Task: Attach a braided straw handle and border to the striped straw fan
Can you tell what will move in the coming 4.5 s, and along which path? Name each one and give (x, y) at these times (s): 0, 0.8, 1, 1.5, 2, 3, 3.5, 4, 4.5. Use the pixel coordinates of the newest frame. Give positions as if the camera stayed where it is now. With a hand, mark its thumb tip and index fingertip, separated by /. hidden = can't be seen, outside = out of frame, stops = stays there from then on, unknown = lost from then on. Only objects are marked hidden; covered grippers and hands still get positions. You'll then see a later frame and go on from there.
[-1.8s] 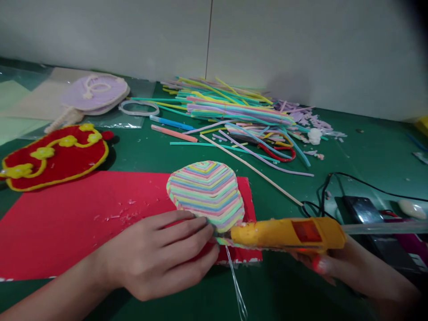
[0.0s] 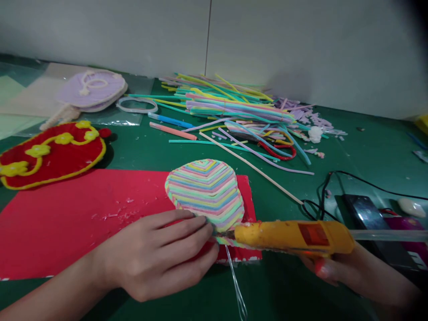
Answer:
yellow hot glue gun: (302, 238) (320, 209) (324, 202) (301, 194) stops
left hand: (198, 258)/(214, 254) (198, 259)/(214, 254) (198, 260)/(214, 255) (197, 263)/(209, 255) (194, 252)/(208, 242) (201, 239)/(211, 232) stops

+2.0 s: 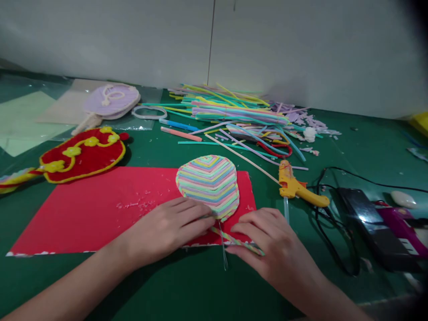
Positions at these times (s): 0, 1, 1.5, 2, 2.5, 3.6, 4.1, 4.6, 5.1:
pastel striped fan with braided border: (209, 186) (208, 187) (208, 187) (209, 185) (208, 185) (207, 187) (221, 186) stops
left hand: (203, 230)/(214, 224) (208, 222)/(217, 217) (210, 222)/(215, 219) (209, 221)/(216, 219) (210, 220)/(217, 219) (178, 181)/(179, 178) (190, 172)/(196, 161) (190, 215)/(201, 205) (224, 278)/(225, 262)
right hand: (230, 243)/(232, 236) (244, 218)/(232, 220) (236, 217)/(230, 221) (228, 219)/(223, 214) (226, 218)/(223, 215) stops

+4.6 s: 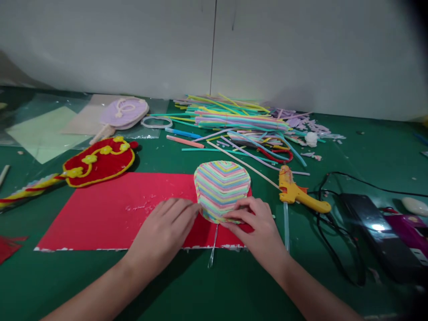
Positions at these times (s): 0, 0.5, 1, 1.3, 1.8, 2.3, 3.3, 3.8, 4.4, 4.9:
left hand: (192, 218)/(202, 208) (222, 279)/(224, 264) (215, 271)/(223, 261) (206, 231)/(219, 224) (214, 217)/(221, 216) (210, 219)/(220, 218) (220, 288)/(239, 283) (234, 287)/(228, 250) (237, 295)/(227, 246) (226, 287)/(229, 265)
right hand: (227, 220)/(225, 217) (226, 220)/(225, 217) (227, 220)/(225, 218) (228, 219)/(225, 217) (270, 201)/(262, 197) (256, 204)/(252, 199) (233, 222)/(228, 220) (233, 221)/(229, 218) (233, 221)/(237, 216) (232, 222)/(237, 218)

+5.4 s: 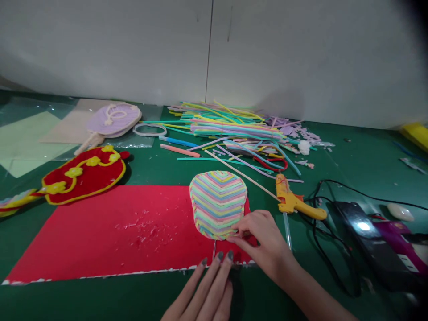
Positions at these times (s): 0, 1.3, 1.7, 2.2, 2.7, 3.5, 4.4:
left hand: (225, 306)/(227, 278) (203, 168)/(198, 174) (202, 172)/(195, 176) (217, 186)/(216, 177) (205, 178)/(201, 167) (241, 203)/(252, 189) (250, 154)/(251, 169)

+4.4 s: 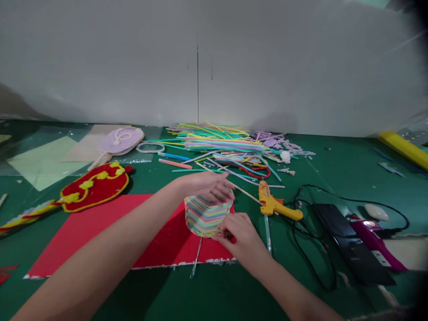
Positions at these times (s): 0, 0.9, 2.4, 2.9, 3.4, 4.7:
yellow hot glue gun: (274, 205) (274, 205) (274, 205) (274, 205) (274, 205) (307, 196)
left hand: (230, 165)/(233, 177) (196, 150)/(203, 152) (195, 217)/(200, 214) (211, 247)/(219, 240) (206, 240)/(214, 233) (208, 232)/(213, 229)
right hand: (215, 235)/(223, 237) (215, 235)/(224, 238) (218, 233)/(225, 237) (227, 231)/(226, 237) (223, 232)/(225, 237) (312, 204)/(312, 196)

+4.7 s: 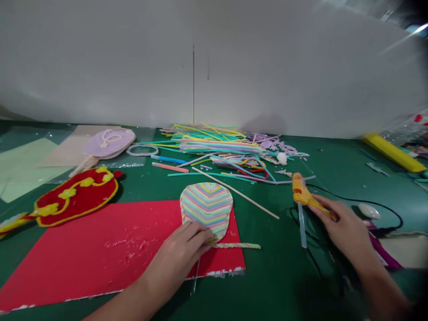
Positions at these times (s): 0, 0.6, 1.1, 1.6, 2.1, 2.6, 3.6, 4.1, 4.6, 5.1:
thin wooden stick: (235, 192) (235, 192) (235, 192) (222, 178) (213, 154) hidden hidden hidden hidden hidden
lilac pipe cleaner: (273, 182) (273, 182) (248, 169) (226, 177) (215, 151) hidden hidden hidden hidden hidden
teal pipe cleaner: (211, 175) (211, 175) (211, 175) (211, 175) (211, 175) (208, 186) (217, 187) stops
left hand: (209, 243)/(214, 238) (209, 242)/(215, 240) (210, 241)/(214, 240) (210, 243)/(214, 240) (209, 245)/(213, 242) (209, 245)/(214, 242) (205, 242)/(211, 228) (202, 243)/(212, 229) (193, 242)/(197, 232) (193, 239)/(197, 238)
right hand: (313, 206)/(311, 198) (315, 196)/(312, 191) (276, 176)/(274, 177) (255, 192)/(253, 193) (241, 163)/(240, 161) (240, 178)/(237, 178) (216, 239)/(214, 243) (214, 245)/(214, 245) stops

